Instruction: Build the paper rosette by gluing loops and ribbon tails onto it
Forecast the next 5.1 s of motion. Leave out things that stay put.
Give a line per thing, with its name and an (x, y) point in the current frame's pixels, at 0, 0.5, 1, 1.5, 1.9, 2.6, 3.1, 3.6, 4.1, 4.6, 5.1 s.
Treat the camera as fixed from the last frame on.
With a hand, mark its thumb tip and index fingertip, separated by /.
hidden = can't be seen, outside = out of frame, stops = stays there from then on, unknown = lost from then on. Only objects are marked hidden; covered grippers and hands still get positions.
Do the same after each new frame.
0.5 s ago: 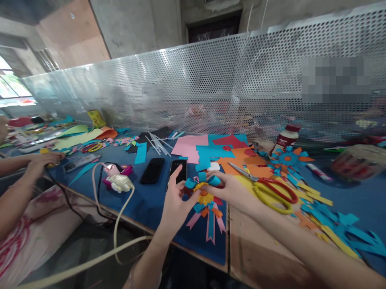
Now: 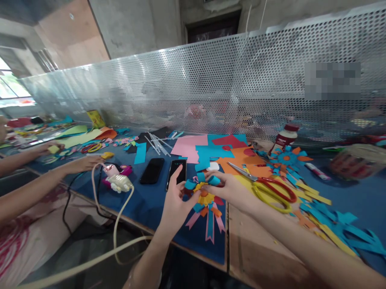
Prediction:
yellow paper rosette with blue loops: (203, 189) (202, 189) (206, 190) (204, 191) (205, 191) (202, 188) (187, 186) (186, 185) (190, 187) stops
blue paper loop: (214, 181) (210, 174) (213, 177) (212, 176) (214, 177) (210, 174) (207, 201) (211, 180) (220, 189) (211, 184) (200, 179)
left hand: (199, 190)/(183, 167) (198, 186)/(184, 167) (202, 188)/(189, 168) (201, 187)/(186, 167) (203, 190)/(189, 169) (197, 186)/(184, 167) (183, 184)/(168, 171) (183, 184)/(171, 171) (187, 186)/(175, 171) (186, 184)/(181, 175) (189, 184)/(183, 180)
right hand: (204, 186)/(203, 184) (203, 181)/(204, 164) (203, 183)/(204, 168) (203, 183)/(204, 165) (204, 184)/(205, 164) (206, 175)/(207, 160) (210, 204)/(209, 201) (213, 180)/(212, 180) (227, 185)/(222, 181) (218, 178)/(219, 175) (205, 180)/(207, 174)

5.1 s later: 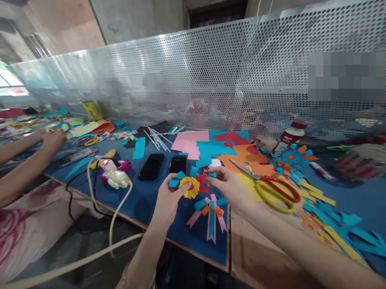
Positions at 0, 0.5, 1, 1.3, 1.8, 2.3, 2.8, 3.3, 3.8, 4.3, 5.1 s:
yellow paper rosette with blue loops: (189, 186) (188, 186) (186, 185) (186, 185) (185, 184) (185, 186) (185, 185) (184, 185) (185, 185) (181, 191) (173, 200)
blue paper loop: (203, 177) (205, 182) (202, 185) (201, 183) (202, 182) (200, 183) (202, 182) (199, 184) (199, 184) (201, 183) (184, 188)
left hand: (191, 183)/(184, 178) (190, 181)/(183, 179) (188, 181)/(182, 176) (187, 181)/(181, 176) (186, 181)/(180, 178) (187, 182)/(181, 176) (186, 181)/(181, 177) (185, 181)/(181, 177) (185, 181)/(181, 176) (182, 195)/(186, 194) (175, 187)/(182, 183)
right hand: (208, 178)/(209, 172) (202, 181)/(204, 176) (202, 179)/(202, 176) (205, 177)/(202, 175) (208, 174)/(202, 174) (203, 182)/(201, 176) (207, 175)/(202, 174) (202, 183)/(202, 182) (202, 183)/(205, 186) (205, 180)/(207, 183) (192, 193)/(190, 195)

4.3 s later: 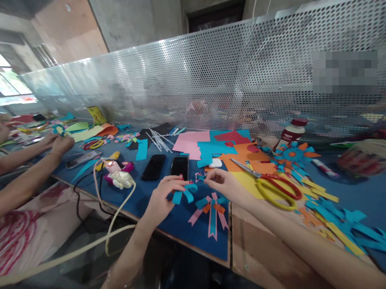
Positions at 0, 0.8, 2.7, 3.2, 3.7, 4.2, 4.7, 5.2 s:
yellow paper rosette with blue loops: (183, 190) (175, 199) (178, 201) stops
blue paper loop: (201, 181) (185, 187) (157, 177) (152, 168) (160, 173) (159, 179) (169, 182) (173, 184)
yellow hot glue gun: (113, 156) (113, 156) (41, 125) (144, 113) (284, 179) (304, 230) (234, 238) (225, 251)
left hand: (183, 193)/(187, 192) (177, 186)/(183, 182) (156, 181)/(156, 175) (151, 172)/(153, 168) (158, 178)/(161, 177) (157, 183)/(158, 183) (165, 187)/(166, 187) (168, 187)/(170, 186)
right hand: (206, 179)/(208, 181) (193, 191)/(191, 193) (58, 126)/(53, 123) (190, 114)/(178, 113) (285, 238)/(285, 212) (288, 247)/(279, 234) (221, 247)/(215, 237) (209, 243)/(206, 235)

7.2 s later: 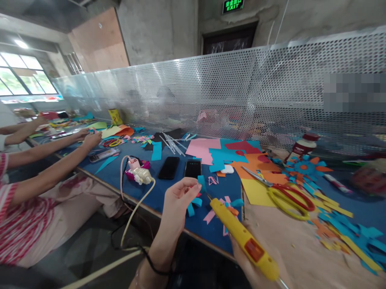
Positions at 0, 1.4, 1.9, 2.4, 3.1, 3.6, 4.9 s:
yellow paper rosette with blue loops: (194, 205) (194, 205) (194, 205) (194, 205) (194, 205) (187, 198) (190, 192)
blue paper loop: (202, 182) (189, 179) (185, 180) (199, 188) (197, 196) (213, 185) (219, 183)
yellow hot glue gun: (242, 238) hidden (149, 156) stops
left hand: (200, 185)/(198, 186) (188, 180)/(189, 182) (183, 179)/(185, 182) (198, 190)/(196, 194) (197, 193)/(200, 199) (186, 188)/(190, 189) (184, 197)/(191, 190)

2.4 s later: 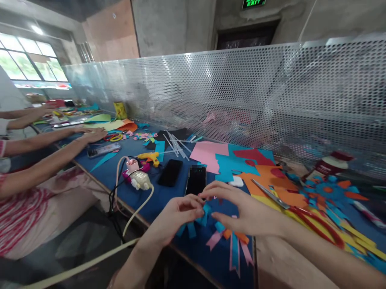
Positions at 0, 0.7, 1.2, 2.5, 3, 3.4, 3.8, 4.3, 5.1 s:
yellow paper rosette with blue loops: (192, 221) (192, 221) (187, 212) (190, 202) (188, 203) (198, 206) (205, 217) (206, 207) (213, 217)
blue paper loop: (206, 210) (204, 225) (226, 214) (231, 206) (236, 208) (243, 204) (249, 198) (248, 202) (265, 215)
left hand: (204, 213)/(201, 216) (204, 220)/(207, 227) (189, 207)/(194, 208) (185, 213)/(194, 205) (197, 210)/(196, 207) (205, 209)/(204, 209) (210, 220)/(208, 213) (214, 213)/(209, 206) (235, 223)/(226, 224)
right hand: (214, 215)/(199, 202) (218, 227)/(213, 227) (234, 220)/(235, 222) (237, 210)/(238, 215) (242, 214)/(242, 218) (254, 214)/(249, 214) (258, 203)/(255, 203) (250, 202)/(256, 193) (261, 215)/(262, 212)

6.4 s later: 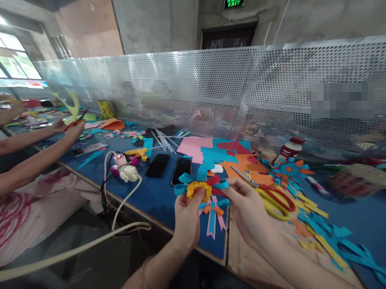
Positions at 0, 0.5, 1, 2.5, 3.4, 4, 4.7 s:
yellow paper rosette with blue loops: (199, 190) (200, 191) (198, 190) (196, 187) (202, 233) (202, 235) (203, 187)
blue paper loop: (221, 185) (221, 184) (218, 184) (213, 180) (228, 233) (231, 242) (224, 185)
left hand: (203, 187)/(199, 188) (204, 187)/(201, 185) (202, 187)/(198, 185) (199, 184)/(197, 184) (198, 228)/(200, 231) (200, 230)/(202, 237) (204, 188)/(202, 182)
right hand: (221, 182)/(224, 186) (219, 182)/(222, 186) (215, 184)/(217, 187) (217, 177)/(216, 180) (209, 234)/(213, 227) (213, 235)/(216, 235) (214, 185)/(213, 183)

